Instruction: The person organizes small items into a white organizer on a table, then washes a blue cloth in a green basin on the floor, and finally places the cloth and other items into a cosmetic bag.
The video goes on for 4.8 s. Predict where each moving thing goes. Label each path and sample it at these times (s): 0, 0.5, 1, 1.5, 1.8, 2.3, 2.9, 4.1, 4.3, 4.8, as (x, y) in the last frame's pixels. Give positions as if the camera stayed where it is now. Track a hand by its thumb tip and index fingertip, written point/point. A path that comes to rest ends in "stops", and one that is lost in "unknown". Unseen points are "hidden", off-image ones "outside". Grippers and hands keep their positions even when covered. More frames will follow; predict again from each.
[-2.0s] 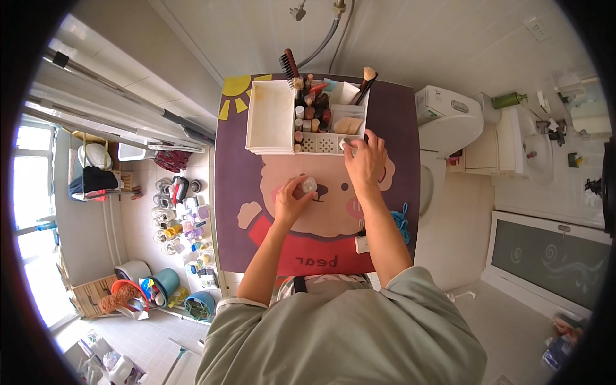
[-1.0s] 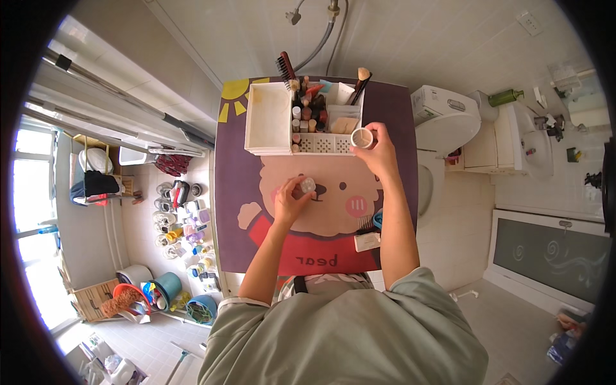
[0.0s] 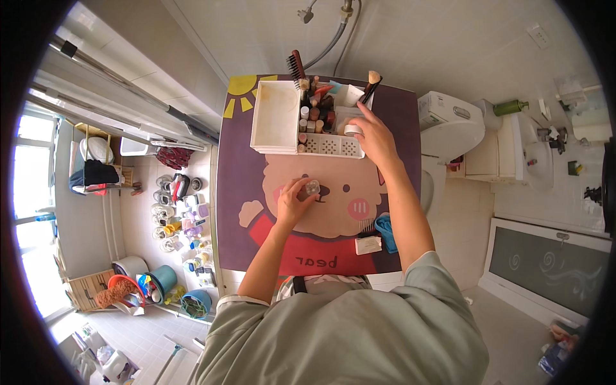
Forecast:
small clear container: (312, 188) (313, 187) (315, 181) (331, 180) (333, 148) (337, 143) hidden hidden hidden hidden
flat beige rectangular case: (369, 244) (369, 244) (369, 244) (369, 244) (369, 244) (369, 244) (369, 244) (357, 248) (352, 245) (344, 231)
left hand: (316, 197)/(310, 180) (317, 197)/(310, 179) (319, 190)/(309, 173) (334, 190)/(326, 171) (346, 158)/(337, 142) (351, 150)/(345, 139) (342, 145)/(339, 140) (349, 253)/(354, 233) (343, 252)/(347, 233) (337, 237)/(342, 220)
right hand: (358, 135)/(353, 123) (357, 136)/(355, 127) (364, 141)/(360, 131) (384, 192)/(386, 183) (388, 223)/(389, 217) (387, 224)/(386, 220) (391, 233)/(391, 229) (357, 258)/(364, 240) (351, 259)/(358, 237) (348, 241)/(353, 227)

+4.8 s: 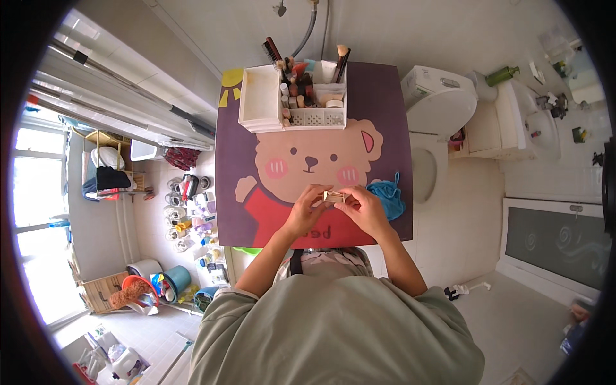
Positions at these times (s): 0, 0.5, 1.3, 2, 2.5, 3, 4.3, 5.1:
flat beige rectangular case: (333, 196) (329, 163) (316, 115) (314, 120) (311, 115) stops
black hair comb clip: (359, 196) (359, 196) (359, 196) (359, 196) (359, 196) (356, 196) (337, 125) (332, 97)
blue cloth: (387, 197) (387, 197) (387, 197) (387, 197) (387, 197) (375, 196) (362, 205) (362, 205)
left hand: (328, 205)/(331, 187) (324, 174)/(321, 152) (311, 148)/(302, 132) (314, 145)/(305, 126) (330, 180)/(331, 165) (351, 205)/(351, 184) (328, 136)/(328, 131) (329, 112)/(321, 98)
right hand: (337, 206)/(341, 192) (335, 169)/(337, 158) (329, 122)/(332, 114) (324, 131)/(319, 123) (395, 157)/(397, 147) (372, 208)/(376, 194) (348, 132)/(346, 127) (343, 101)/(345, 98)

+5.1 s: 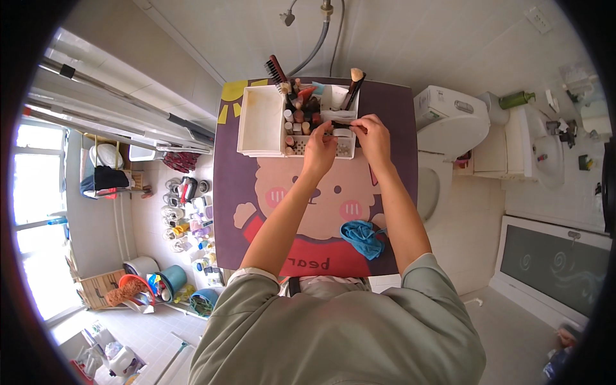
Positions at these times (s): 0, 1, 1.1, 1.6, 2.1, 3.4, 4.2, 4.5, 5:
white makeup organizer: (296, 121) (296, 121) (298, 121) (285, 116) (297, 99) stops
blue cloth: (363, 238) (363, 238) (363, 238) (363, 238) (363, 238) (361, 237) (275, 253) (246, 281) (248, 261)
left hand: (335, 138)/(327, 122) (240, 146)/(235, 138) (241, 145)/(236, 137) (235, 137)/(237, 133) (251, 119)/(250, 113) (346, 236)/(353, 223) (290, 268)/(264, 247) (249, 281)/(240, 267) (251, 263)/(250, 264)
right hand: (352, 128)/(354, 124) (357, 139)/(357, 133) (356, 138)/(357, 133) (340, 138)/(341, 124) (353, 123)/(357, 112) (363, 249)/(367, 227) (287, 240)/(287, 227) (253, 269)/(256, 261) (250, 248)/(254, 248)

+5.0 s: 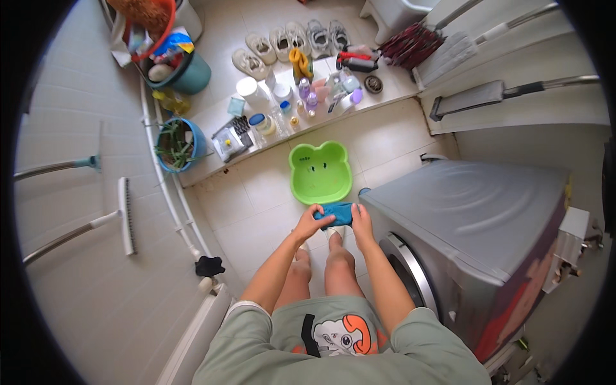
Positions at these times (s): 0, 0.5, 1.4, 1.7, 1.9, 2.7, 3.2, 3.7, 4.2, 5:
blue cloth: (335, 215) (322, 171) (320, 174) (325, 175) (323, 174) (326, 172) (327, 176) (328, 176) (323, 168) (321, 170)
left hand: (333, 219)/(323, 214) (313, 175)/(309, 166) (316, 179)/(312, 176) (319, 173)/(314, 172) (322, 176)/(317, 159) (323, 178)/(323, 169) (335, 179)/(332, 168) (322, 161)/(329, 172) (310, 165)/(319, 173) (309, 170)/(310, 162)
right hand: (354, 204)/(350, 207) (334, 165)/(337, 159) (326, 176)/(330, 174) (336, 172)/(339, 171) (328, 170)/(329, 165) (337, 165)/(337, 164) (333, 168)/(324, 164) (333, 162)/(332, 172) (332, 159)/(327, 171) (333, 171)/(335, 168)

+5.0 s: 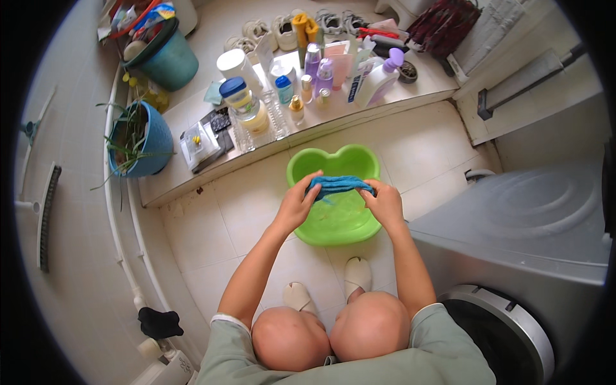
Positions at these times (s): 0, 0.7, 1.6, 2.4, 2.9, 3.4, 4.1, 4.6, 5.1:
blue cloth: (340, 186) (352, 190) (378, 215) (293, 229) (291, 194) (276, 200) (274, 174) (280, 227) (279, 220)
green plastic basin: (335, 196) (335, 196) (326, 205) (252, 239) (246, 238) stops
left hand: (319, 186)/(321, 174) (366, 192)/(375, 195) (290, 225)/(280, 214) (229, 265)/(220, 256) (278, 205)/(284, 203) (250, 191)/(245, 193) (222, 190)/(218, 183) (274, 234)/(282, 215) (269, 219)/(255, 207)
right hand: (358, 189)/(360, 186) (380, 186)/(358, 187) (378, 200)/(376, 200) (291, 205)/(287, 221) (300, 197)/(288, 185) (311, 189)/(319, 180) (366, 140)/(353, 143) (279, 234)/(281, 216) (290, 215)/(294, 200)

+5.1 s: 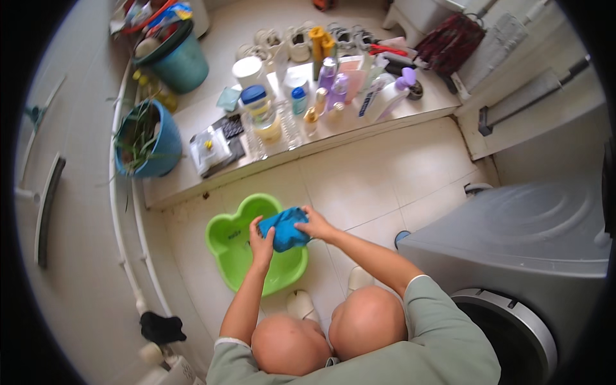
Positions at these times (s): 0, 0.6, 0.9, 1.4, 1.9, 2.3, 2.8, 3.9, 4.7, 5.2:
blue cloth: (286, 229) (292, 228) (291, 229) (290, 227) (292, 225) (296, 208) (304, 175) (304, 175) (294, 230) (297, 213)
bundle of plastic cases and bags: (393, 57) (393, 57) (393, 57) (393, 57) (393, 57) (393, 57) (390, 53) (394, 17) (236, 158) (187, 156)
left hand: (275, 228)/(261, 216) (296, 233)/(286, 225) (295, 226)/(288, 221) (299, 242)/(293, 227) (284, 238)/(293, 227) (313, 177)/(317, 168) (369, 46)/(369, 33) (379, 26)/outside (228, 203)/(205, 170) (167, 226)/(138, 169)
right hand: (296, 225)/(299, 209) (303, 219)/(302, 209) (296, 223)/(298, 215) (297, 238)/(296, 229) (329, 200)/(328, 193) (396, 126)/(390, 123) (421, 75)/(426, 78) (426, 17)/(423, 19) (291, 227)/(300, 212) (320, 198)/(285, 196)

